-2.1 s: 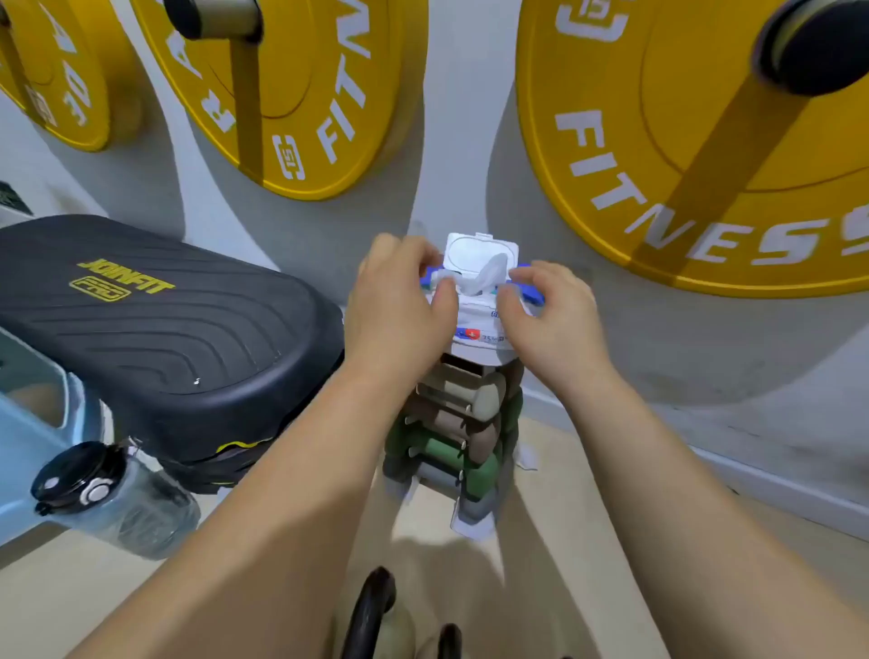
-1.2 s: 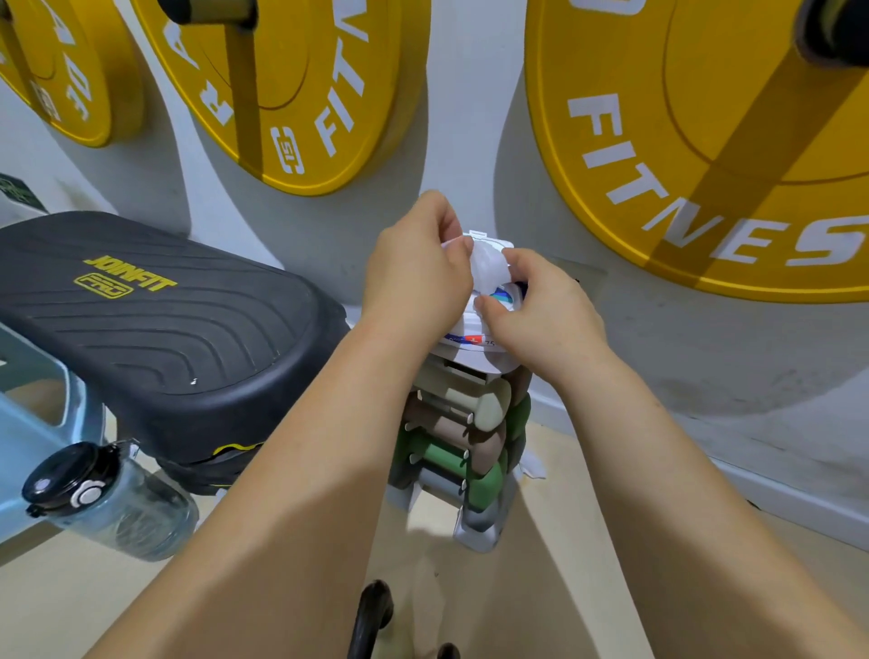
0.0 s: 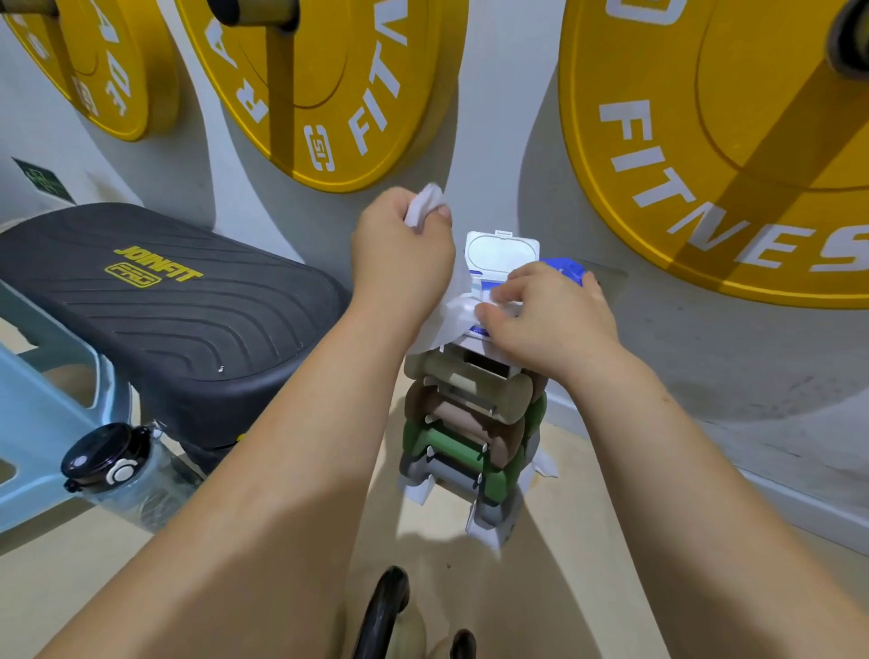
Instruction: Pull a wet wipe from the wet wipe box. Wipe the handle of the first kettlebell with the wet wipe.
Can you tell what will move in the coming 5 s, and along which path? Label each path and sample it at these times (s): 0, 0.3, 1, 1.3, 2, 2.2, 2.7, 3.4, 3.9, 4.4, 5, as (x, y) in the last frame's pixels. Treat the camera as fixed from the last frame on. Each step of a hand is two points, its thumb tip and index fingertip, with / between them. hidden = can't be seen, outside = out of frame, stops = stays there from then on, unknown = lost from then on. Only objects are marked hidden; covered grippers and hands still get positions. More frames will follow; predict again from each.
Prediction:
white wet wipe: (437, 272) (445, 320) (290, 604) (163, 569) (270, 597) (285, 593) (291, 555) (281, 572) outside (346, 546) outside
left hand: (435, 209)/(436, 229) (450, 255)/(449, 277) (266, 559)/(278, 564) (155, 575)/(167, 590) (273, 614)/(270, 572) (284, 610)/(264, 580) (286, 581)/(285, 564) (280, 597)/(281, 581) outside/(254, 614) (324, 551)/(313, 558) outside/(238, 634)
right hand: (490, 296)/(491, 304) (491, 291)/(487, 286) (327, 564)/(337, 572) (285, 585)/(279, 595) (301, 585)/(275, 562) (309, 578)/(279, 555) (278, 568)/(283, 529) (272, 591)/(272, 552) (322, 595)/(309, 581) (351, 539)/(340, 556) (328, 578)/(319, 574)

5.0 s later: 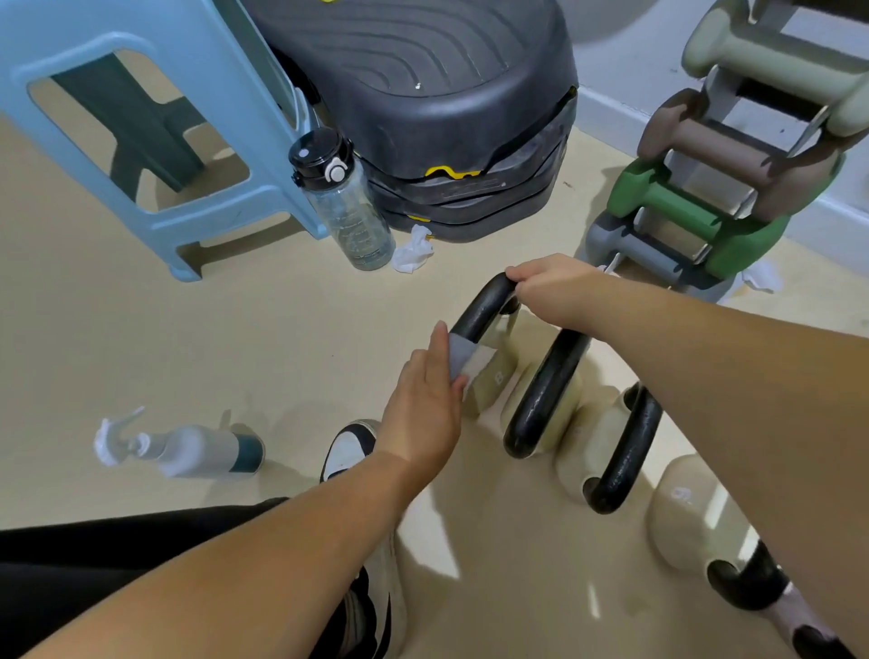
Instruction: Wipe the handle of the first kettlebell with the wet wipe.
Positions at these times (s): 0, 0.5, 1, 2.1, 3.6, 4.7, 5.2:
white wet wipe: (467, 359) (464, 364) (461, 369) (467, 362) (461, 370) (476, 320) (464, 354)
left hand: (464, 365)/(441, 318) (505, 290)/(506, 289) (456, 392)/(430, 342) (464, 371)/(441, 320) (466, 380)/(453, 346) (473, 324)/(456, 308) (473, 368)/(447, 324)
right hand: (531, 289)/(515, 292) (563, 260)/(557, 270) (514, 293)/(507, 284) (469, 306)/(505, 293) (467, 305)/(504, 293) (514, 296)/(501, 276) (514, 298)/(497, 271)

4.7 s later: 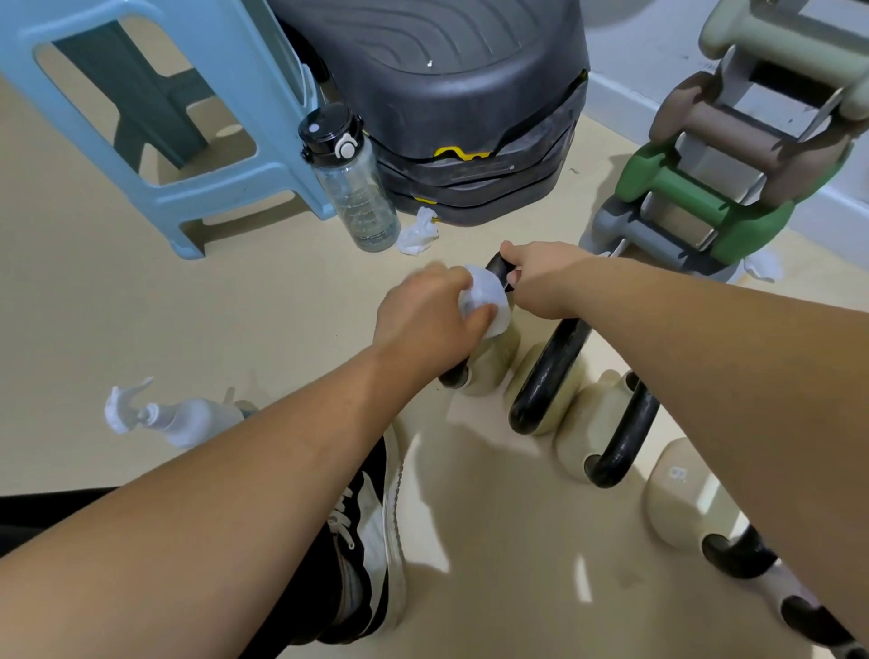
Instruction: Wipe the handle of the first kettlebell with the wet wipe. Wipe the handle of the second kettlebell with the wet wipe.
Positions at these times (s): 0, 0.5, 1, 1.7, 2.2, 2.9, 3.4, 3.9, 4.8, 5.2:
white wet wipe: (485, 298) (472, 331) (503, 262) (498, 291) (494, 314) (471, 331) (486, 305) (498, 406) (599, 307) (584, 332)
left hand: (483, 301)/(465, 286) (481, 345)/(455, 302) (496, 297)/(492, 257) (507, 275)/(510, 265) (488, 367)/(495, 317) (482, 377)/(495, 347) (481, 336)/(466, 279) (493, 412)/(493, 387) (576, 330)/(569, 270) (582, 346)/(572, 280)
right hand: (523, 275)/(510, 256) (523, 277)/(506, 251) (523, 265)/(513, 273) (572, 233)/(572, 245) (524, 266)/(520, 273) (520, 298)/(504, 275) (593, 328)/(585, 337) (599, 319)/(590, 312) (628, 306)/(606, 298) (632, 307)/(613, 306)

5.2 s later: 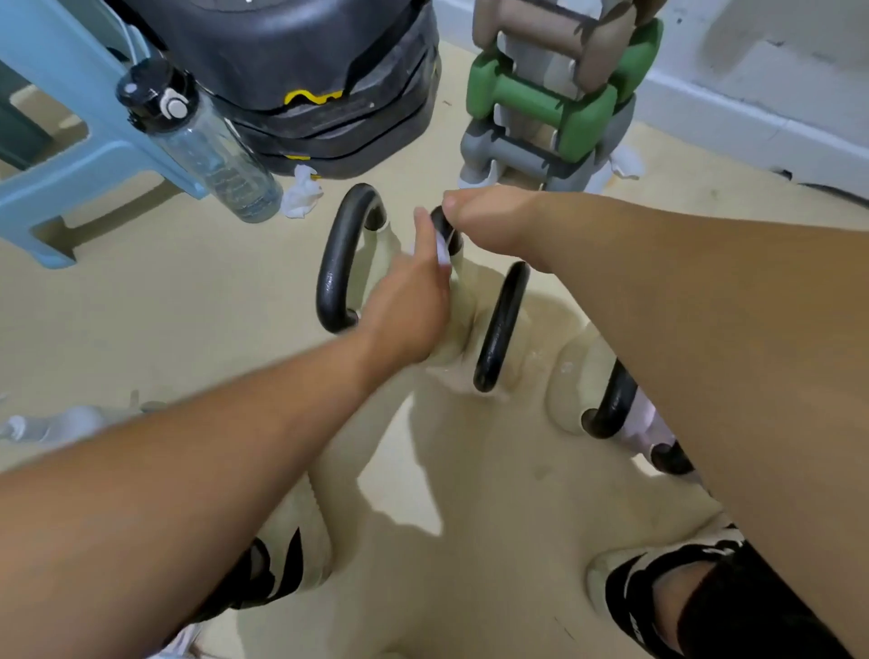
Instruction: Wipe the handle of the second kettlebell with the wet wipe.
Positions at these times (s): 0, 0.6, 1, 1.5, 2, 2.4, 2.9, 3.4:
white wet wipe: (441, 249) (431, 282) (443, 238) (432, 264) (414, 320) (424, 249) (416, 298) (411, 330)
left hand: (441, 263)/(419, 199) (429, 287)/(396, 234) (436, 268)/(418, 221) (422, 283)/(407, 217) (413, 335)/(382, 286) (436, 249)/(426, 245) (426, 299)/(416, 283) (425, 337)/(392, 284)
right hand: (470, 212)/(463, 218) (451, 220)/(439, 220) (465, 212)/(458, 215) (451, 223)/(439, 211) (416, 230)/(438, 215) (421, 218)/(431, 208) (418, 220)/(431, 223) (413, 220)/(426, 221)

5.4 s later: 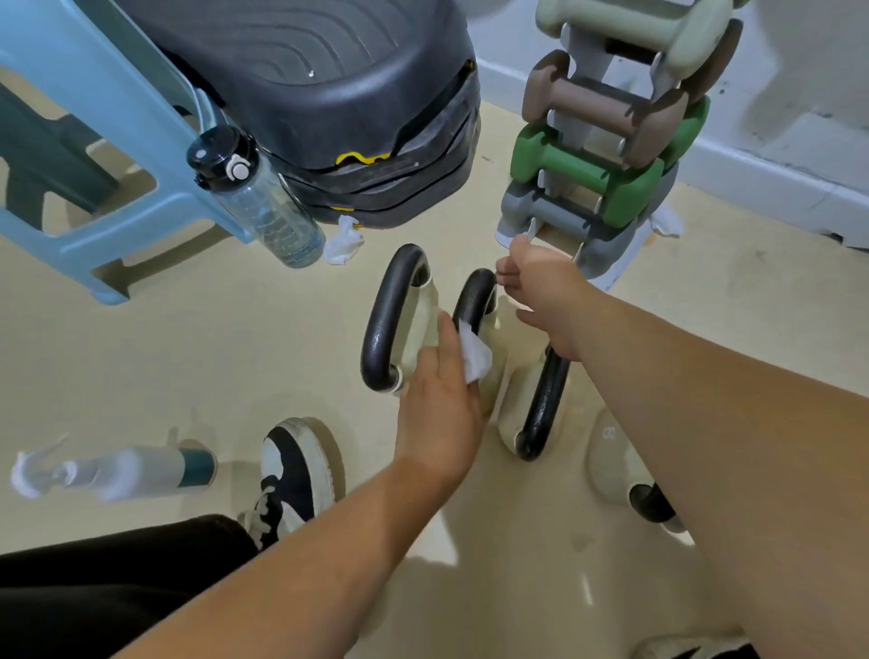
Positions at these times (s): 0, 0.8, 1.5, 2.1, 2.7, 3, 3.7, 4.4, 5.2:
white wet wipe: (472, 353) (510, 282) (489, 274) (449, 346) (454, 340) (441, 360) (445, 385) (447, 345) (448, 348)
left hand: (469, 379)/(443, 312) (482, 306)/(492, 277) (485, 299)/(473, 291) (451, 354)/(456, 355) (452, 397)/(444, 362) (415, 392)/(431, 381) (398, 430)/(419, 439) (416, 413)/(420, 418) (423, 410)/(442, 406)
right hand: (502, 245)/(492, 269) (541, 267)/(531, 274) (511, 292)/(503, 303) (455, 281)/(459, 325) (489, 305)/(495, 289) (442, 312)/(457, 324) (421, 390)/(479, 347) (449, 272)/(478, 242) unknown

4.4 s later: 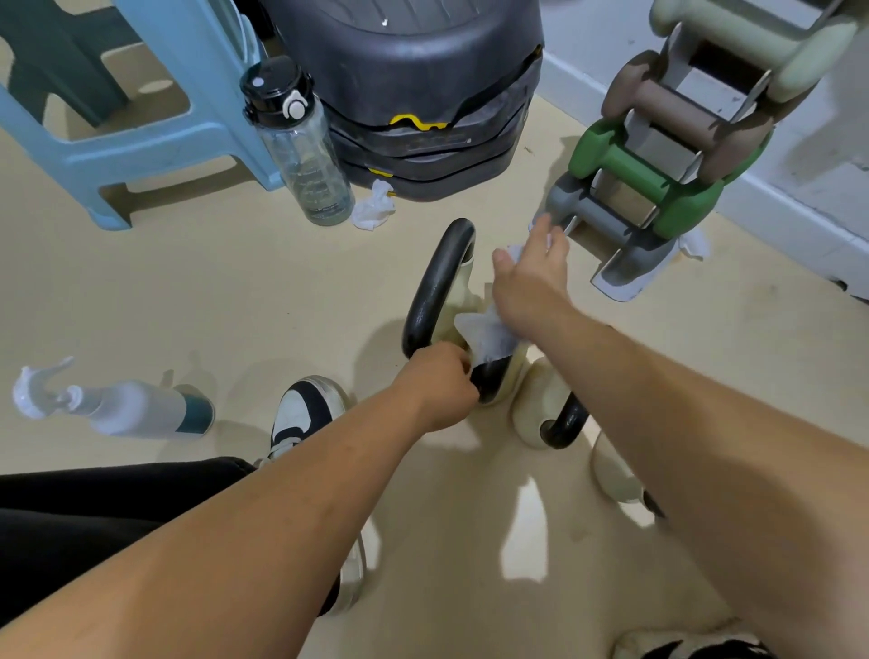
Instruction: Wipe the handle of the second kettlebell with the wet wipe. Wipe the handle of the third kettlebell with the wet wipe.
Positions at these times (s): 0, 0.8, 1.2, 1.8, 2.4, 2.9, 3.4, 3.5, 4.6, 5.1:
white wet wipe: (489, 326) (493, 329) (495, 330) (503, 258) (515, 294) (510, 266) (483, 374) (499, 342) (529, 429) (603, 436)
left hand: (453, 388)/(460, 393) (460, 386)/(477, 385) (460, 391)/(468, 408) (454, 387)/(473, 382) (454, 377)/(471, 383) (451, 384)/(477, 370) (447, 399)/(464, 395) (448, 391)/(468, 391) (486, 355)/(496, 373) (560, 419)/(556, 420)

